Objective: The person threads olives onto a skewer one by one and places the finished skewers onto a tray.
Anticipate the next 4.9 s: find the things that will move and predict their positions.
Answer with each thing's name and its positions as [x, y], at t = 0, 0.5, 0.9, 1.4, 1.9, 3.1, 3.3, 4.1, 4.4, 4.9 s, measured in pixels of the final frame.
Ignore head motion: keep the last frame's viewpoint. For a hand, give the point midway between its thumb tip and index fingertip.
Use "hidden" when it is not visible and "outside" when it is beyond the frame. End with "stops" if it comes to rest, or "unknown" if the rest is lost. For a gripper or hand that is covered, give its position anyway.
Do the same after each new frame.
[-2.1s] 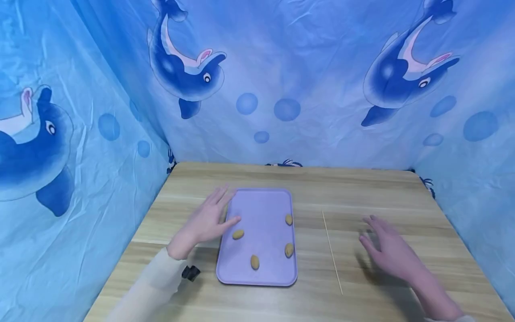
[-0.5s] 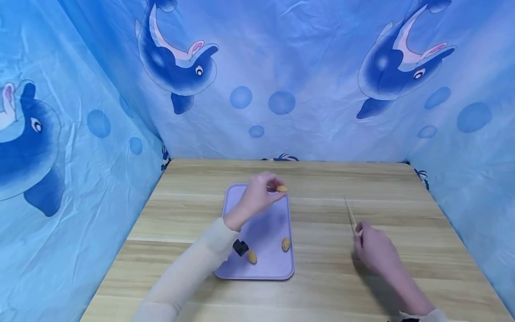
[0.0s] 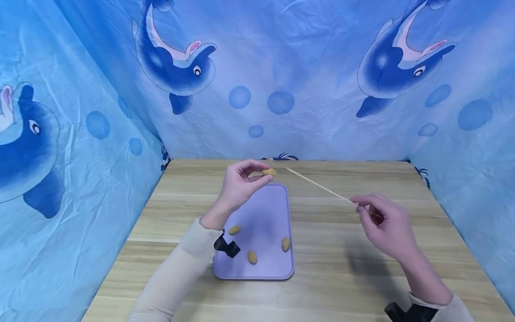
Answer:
thin wooden skewer: [331, 191] [319, 194] [319, 195] [319, 196] [316, 197] [308, 191] [298, 191] [289, 188] [286, 184] [282, 185]
yellow-green olive: [270, 172] [267, 174] [267, 176] [268, 178] [271, 182] [272, 180] [277, 184] [281, 186] [285, 187] [290, 191]
left hand: [266, 174] [263, 177] [263, 177] [265, 179] [268, 182] [268, 181] [272, 186] [279, 188] [283, 188] [286, 190]
right hand: [355, 206] [345, 205] [345, 206] [344, 207] [340, 208] [324, 200] [316, 202] [308, 197] [305, 194] [300, 196]

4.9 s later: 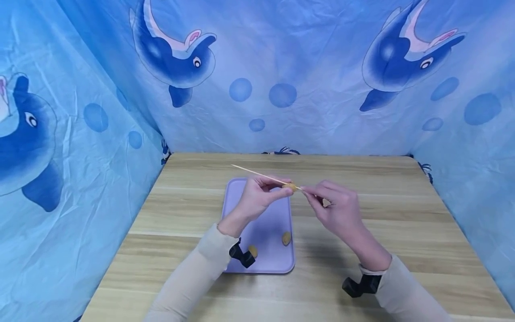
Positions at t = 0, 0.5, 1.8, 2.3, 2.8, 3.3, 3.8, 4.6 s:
thin wooden skewer: [282, 182] [280, 182] [321, 164] [319, 186] [305, 186] [301, 189] [301, 189] [296, 186]
yellow-green olive: [290, 187] [290, 187] [333, 179] [334, 196] [327, 198] [324, 200] [326, 201] [320, 198]
yellow-green olive: [234, 225] [234, 225] [234, 225] [238, 216] [248, 169] [246, 166] [248, 169] [255, 172]
left hand: [286, 186] [288, 188] [244, 197] [237, 217] [246, 173] [243, 168] [247, 169] [252, 174]
right hand: [300, 192] [299, 193] [338, 190] [341, 204] [334, 207] [331, 209] [332, 211] [323, 201]

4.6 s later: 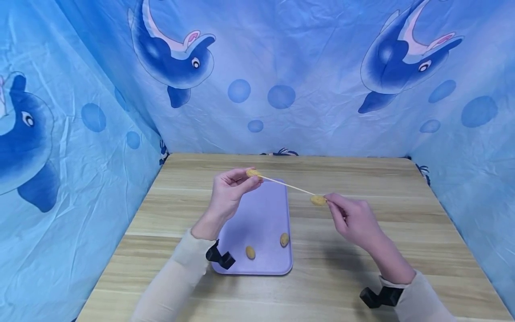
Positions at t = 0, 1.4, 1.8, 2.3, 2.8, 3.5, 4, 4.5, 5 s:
thin wooden skewer: [295, 188] [288, 192] [286, 190] [284, 190] [282, 188] [282, 188] [280, 189] [282, 184] [303, 182]
yellow-green olive: [319, 200] [306, 203] [301, 200] [299, 200] [297, 197] [297, 198] [295, 198] [296, 195] [315, 193]
yellow-green olive: [253, 174] [261, 180] [264, 183] [268, 183] [270, 185] [273, 185] [278, 187] [282, 186] [303, 184]
left hand: [250, 176] [259, 185] [262, 186] [265, 188] [269, 189] [273, 189] [278, 190] [283, 189] [286, 241]
right hand: [321, 203] [310, 209] [306, 204] [302, 206] [301, 201] [299, 204] [299, 205] [302, 200] [318, 200]

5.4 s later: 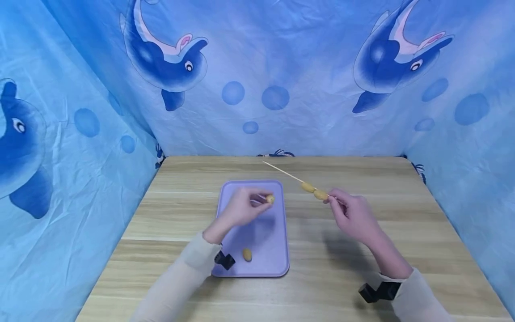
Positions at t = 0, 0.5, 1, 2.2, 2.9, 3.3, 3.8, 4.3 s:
thin wooden skewer: [308, 185] [304, 188] [298, 192] [295, 191] [290, 191] stops
yellow-green olive: [320, 195] [321, 199] [317, 203] [311, 201] [304, 199] stops
yellow-green olive: [307, 187] [307, 192] [303, 196] [297, 193] [290, 193] stops
yellow-green olive: [270, 199] [247, 173] [246, 174] [252, 176] [260, 179] [261, 178] [261, 178] [263, 182]
left hand: [269, 204] [246, 174] [247, 175] [248, 174] [254, 180] stops
right hand: [324, 202] [325, 207] [321, 209] [315, 206] [309, 204] [304, 204] stops

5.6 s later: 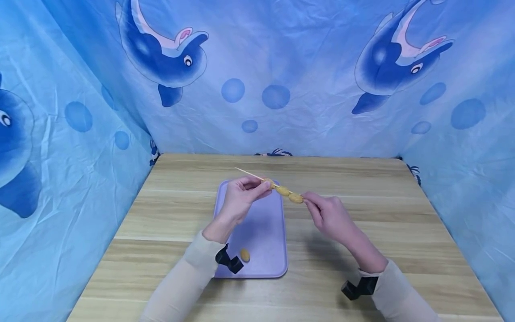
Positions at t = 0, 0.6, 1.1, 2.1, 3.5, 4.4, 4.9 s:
thin wooden skewer: [282, 189] [293, 188] [302, 192] [292, 198] [291, 199] [289, 197] [287, 196]
yellow-green olive: [296, 199] [309, 199] [319, 203] [313, 208] [311, 209] [305, 207] [302, 205]
yellow-green olive: [283, 191] [295, 191] [304, 196] [298, 202] [296, 202] [291, 201] [289, 199]
yellow-green olive: [269, 183] [281, 183] [289, 187] [283, 195] [281, 195] [276, 193] [274, 190]
yellow-green olive: [245, 255] [245, 255] [249, 210] [242, 181] [245, 182] [252, 182] [253, 181]
left hand: [264, 184] [255, 241] [248, 215] [240, 181] [240, 183] [246, 182] [248, 185]
right hand: [299, 203] [311, 205] [321, 209] [316, 214] [313, 216] [308, 213] [305, 211]

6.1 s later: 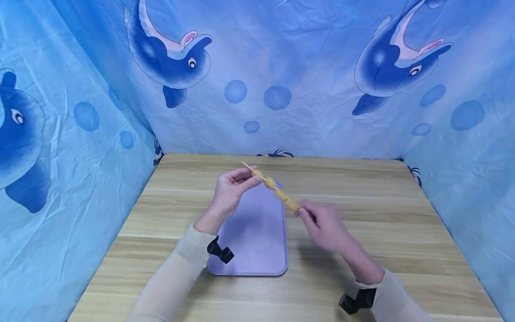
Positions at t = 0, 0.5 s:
thin wooden skewer: [282, 194] [264, 212]
yellow-green olive: [291, 205] [262, 220]
yellow-green olive: [281, 194] [263, 207]
yellow-green olive: [270, 182] [263, 193]
right hand: [292, 216] [266, 240]

